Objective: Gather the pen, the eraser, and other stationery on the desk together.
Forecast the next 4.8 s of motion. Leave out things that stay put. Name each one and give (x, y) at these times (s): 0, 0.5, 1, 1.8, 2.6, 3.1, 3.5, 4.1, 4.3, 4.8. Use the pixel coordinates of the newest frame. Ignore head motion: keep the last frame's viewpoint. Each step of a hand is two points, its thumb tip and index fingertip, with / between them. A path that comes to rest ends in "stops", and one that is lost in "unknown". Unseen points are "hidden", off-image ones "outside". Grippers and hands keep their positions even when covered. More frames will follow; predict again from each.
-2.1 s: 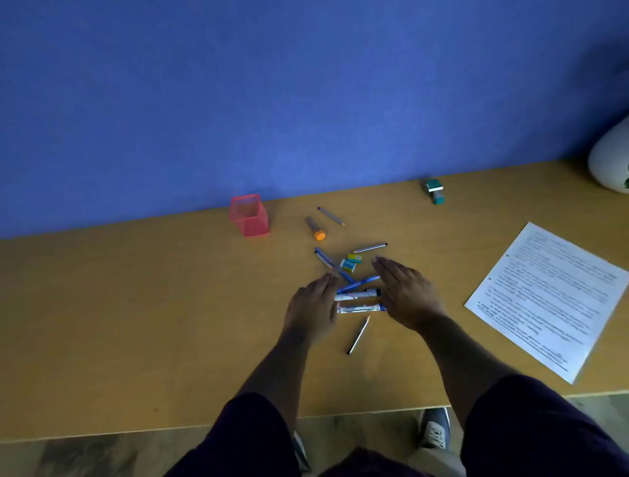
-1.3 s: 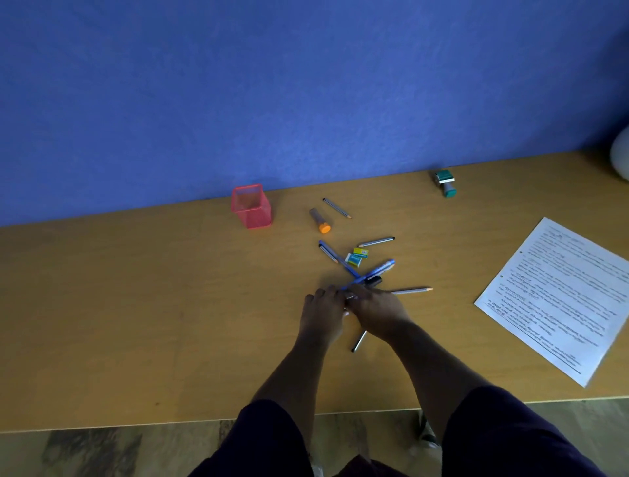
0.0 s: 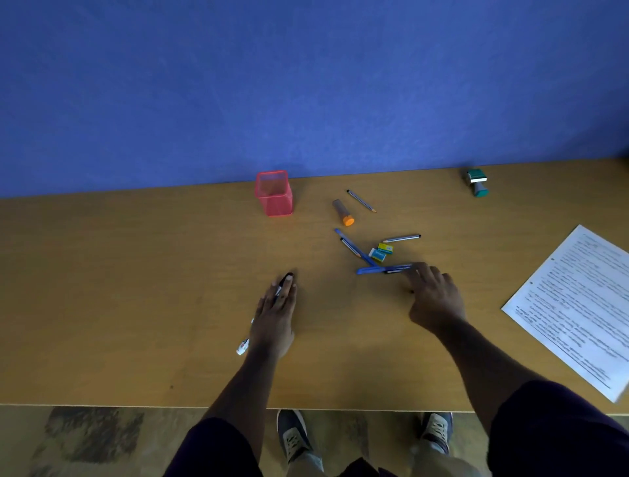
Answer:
white marker with black cap: (282, 286) (268, 296) (268, 296) (269, 286) (245, 285) (245, 285) (245, 285) (251, 273) (257, 271) (250, 283)
white marker with blue cap: (245, 344) (256, 333) (256, 333) (256, 333) (256, 333) (256, 333) (256, 333) (225, 334) (241, 341) (252, 324)
blue ballpoint pen: (383, 269) (383, 269) (390, 264) (289, 279) (266, 281) (266, 281) (265, 284) (268, 267) (270, 265) (268, 287)
blue ballpoint pen: (356, 248) (356, 248) (356, 248) (356, 248) (336, 228) (317, 272) (299, 313) (288, 303) stops
yellow and blue eraser: (385, 248) (385, 248) (385, 248) (385, 248) (385, 248) (385, 248) (385, 248) (385, 248) (284, 270) (286, 275)
yellow and blue eraser: (377, 255) (377, 255) (377, 255) (377, 255) hidden hidden (347, 282) hidden hidden hidden
striped pencil with black end: (401, 238) (401, 238) (401, 238) (401, 238) (389, 237) (345, 244) (302, 251) (299, 260) (289, 255) (283, 267)
dark striped pencil: (425, 287) (411, 282) (392, 274) (301, 273) (282, 271) (282, 271) (280, 271) (276, 270) stops
short black and silver pencil: (398, 270) (398, 270) (383, 286) (294, 297) (281, 289) (281, 289) (276, 289) (270, 289) (271, 290) (274, 292)
short grey pencil: (351, 248) (351, 248) (351, 248) (351, 248) hidden hidden hidden (281, 287) (280, 288) (279, 292)
left hand: (283, 322)/(291, 282) (338, 293)/(346, 272) (367, 288)/(371, 276) (280, 305)/(275, 277) (357, 264)/(365, 235) (337, 279)/(337, 254) (297, 292)/(297, 266) (277, 288)/(256, 274) (274, 287)/(260, 275) (340, 242)/(337, 214)
right hand: (420, 307)/(408, 274) (414, 288)/(412, 275) (390, 282)/(392, 266) (303, 293)/(294, 280) (365, 264)/(363, 246) (346, 274)/(335, 265) (310, 288)/(294, 268) (304, 274)/(311, 250) (281, 281)/(293, 257) (355, 230)/(359, 203)

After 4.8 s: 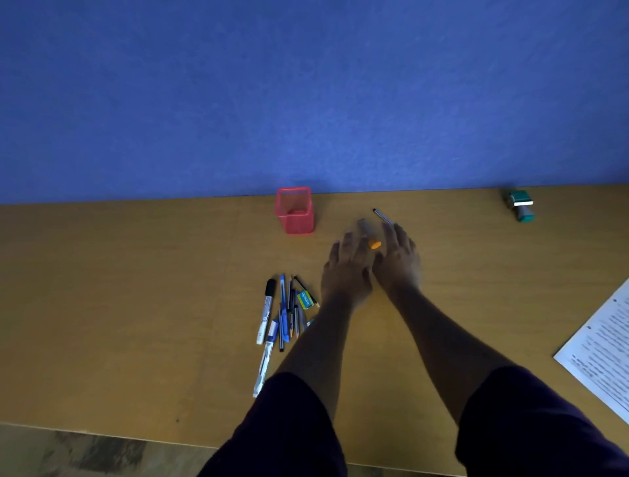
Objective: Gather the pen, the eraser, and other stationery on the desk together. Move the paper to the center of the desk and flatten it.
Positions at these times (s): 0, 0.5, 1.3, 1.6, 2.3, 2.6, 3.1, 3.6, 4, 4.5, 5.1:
handwritten sheet of paper: (605, 352) (605, 352) (605, 352) (605, 352) (605, 352) (605, 352) (605, 352) (605, 345) (603, 343) (594, 325) (472, 278)
tube with orange cap: (370, 234) (366, 234) (300, 249) (282, 253) (278, 263) stops
grey pencil: (382, 216) (382, 214) (313, 250) (293, 265) stops
left hand: (366, 269)/(363, 237) (368, 271)/(369, 239) (309, 276)/(310, 270) (294, 280)/(291, 267) (376, 330)/(375, 312) (462, 321)/(451, 298) (572, 333)/(557, 291) outside/(587, 328) (627, 370)/(597, 329) (610, 363)/(571, 321) (470, 303)/(461, 291)
right hand: (382, 255)/(388, 226) (389, 244)/(390, 222) (321, 281)/(313, 270) (306, 293)/(300, 256) (388, 324)/(385, 318) (477, 329)/(485, 312) outside outside outside outside (548, 327)/(555, 317)

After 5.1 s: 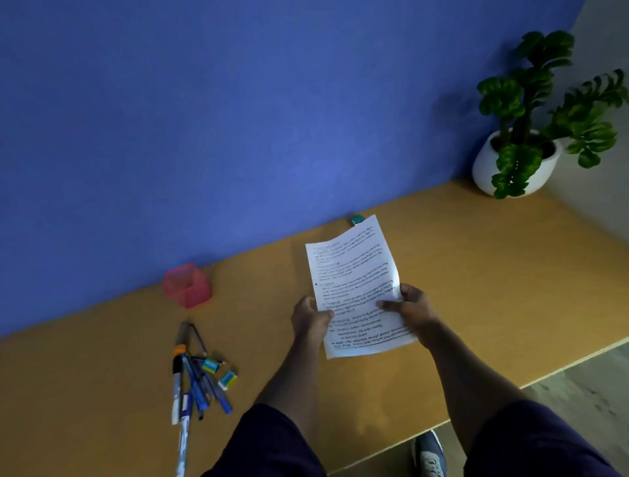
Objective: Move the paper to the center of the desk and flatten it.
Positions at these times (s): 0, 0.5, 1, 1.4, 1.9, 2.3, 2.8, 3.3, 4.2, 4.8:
handwritten sheet of paper: (356, 290) (298, 307) (291, 327) (299, 332) (307, 333) (308, 333) (313, 336) (312, 336) (311, 338) (298, 326)
left hand: (331, 311)/(323, 305) (264, 336)/(255, 331) (241, 368)/(236, 348) (257, 372)/(253, 358) (274, 380)/(263, 354) (280, 386)/(264, 354) (283, 392)/(268, 357) (283, 391)/(267, 341) (279, 393)/(270, 349) (283, 356)/(276, 338)
right hand: (378, 308)/(383, 299) (328, 308)/(328, 312) (322, 332)/(323, 326) (333, 337)/(334, 330) (344, 339)/(343, 332) (350, 337)/(348, 327) (354, 335)/(352, 319) (342, 376)/(319, 320) (339, 375)/(316, 316) (328, 348)/(320, 318)

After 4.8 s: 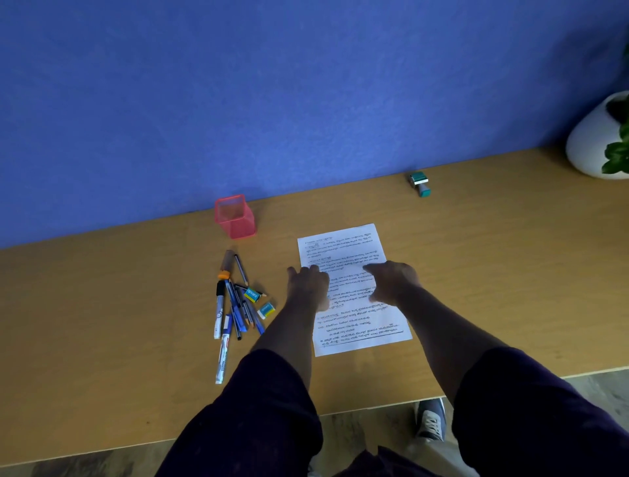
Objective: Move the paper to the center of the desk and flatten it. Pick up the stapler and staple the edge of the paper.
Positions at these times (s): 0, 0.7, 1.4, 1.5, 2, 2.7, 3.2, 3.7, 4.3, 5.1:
small teal stapler: (421, 184) (421, 184) (424, 178) (423, 179) (422, 182) (416, 199) (393, 243) (367, 268) (361, 271) (361, 276)
left hand: (326, 298)/(320, 280) (410, 222)/(404, 214) (424, 211)/(421, 187) (426, 209)/(421, 186) (424, 211)/(419, 190) (412, 217)/(414, 211) (379, 255)/(384, 241) (347, 278)/(357, 267) (342, 282)/(348, 270) (343, 289)/(352, 282)
right hand: (372, 299)/(367, 269) (426, 215)/(427, 208) (431, 199)/(428, 189) (429, 199)/(426, 189) (428, 193)/(426, 190) (424, 213)/(421, 210) (399, 261)/(390, 255) (372, 284)/(363, 280) (363, 281)/(359, 278) (373, 289)/(371, 296)

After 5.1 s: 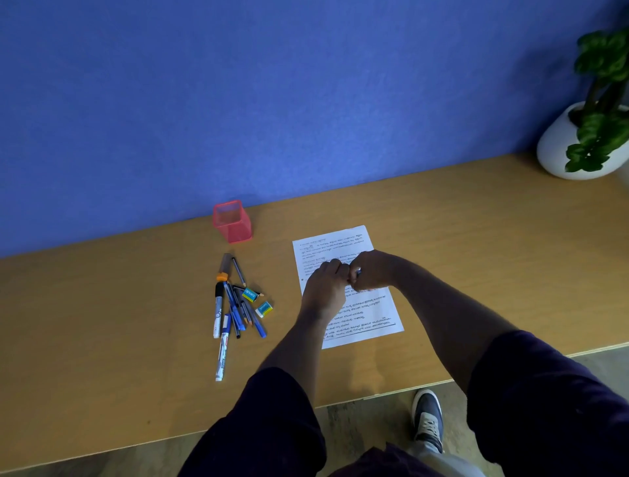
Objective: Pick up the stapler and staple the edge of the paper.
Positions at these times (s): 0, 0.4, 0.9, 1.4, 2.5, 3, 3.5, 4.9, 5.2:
left hand: (336, 285)/(343, 278) (338, 285)/(342, 279) (337, 279)/(344, 268) (345, 284)/(347, 278) (352, 287)/(351, 284) (369, 306)/(359, 297) (371, 317)/(366, 307) (367, 331)/(374, 316) (362, 330)/(375, 317)
right hand: (364, 283)/(362, 290) (358, 285)/(363, 291) (349, 258)/(365, 271) (348, 256)/(369, 273) (352, 256)/(370, 278) (363, 276)/(383, 296) (379, 292)/(404, 309) (387, 300)/(408, 320) (382, 305)/(401, 324)

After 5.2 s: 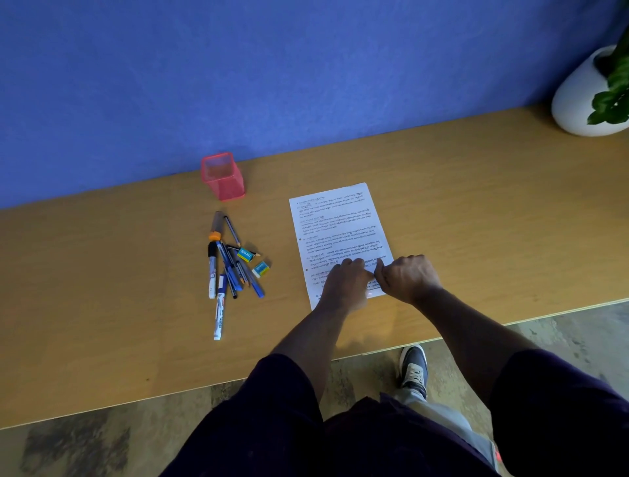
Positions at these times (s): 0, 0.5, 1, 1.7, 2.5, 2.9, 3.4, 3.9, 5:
small teal stapler: hidden hidden hidden hidden hidden hidden (404, 246) (398, 223) (418, 153)
left hand: (363, 289)/(376, 276) (366, 289)/(370, 274) (359, 283)/(366, 275) (373, 272)/(381, 253) (375, 276)/(383, 261) (374, 272)/(380, 256) (344, 248)/(355, 240) (367, 240)/(375, 239) (419, 173)/(424, 167)
right hand: (385, 264)/(404, 283) (382, 265)/(402, 283) (381, 266)/(400, 283) (383, 275)/(385, 270) (394, 292)/(396, 287) (387, 285)/(390, 279) (413, 218)/(428, 242) (402, 220)/(407, 236) (422, 171)/(429, 167)

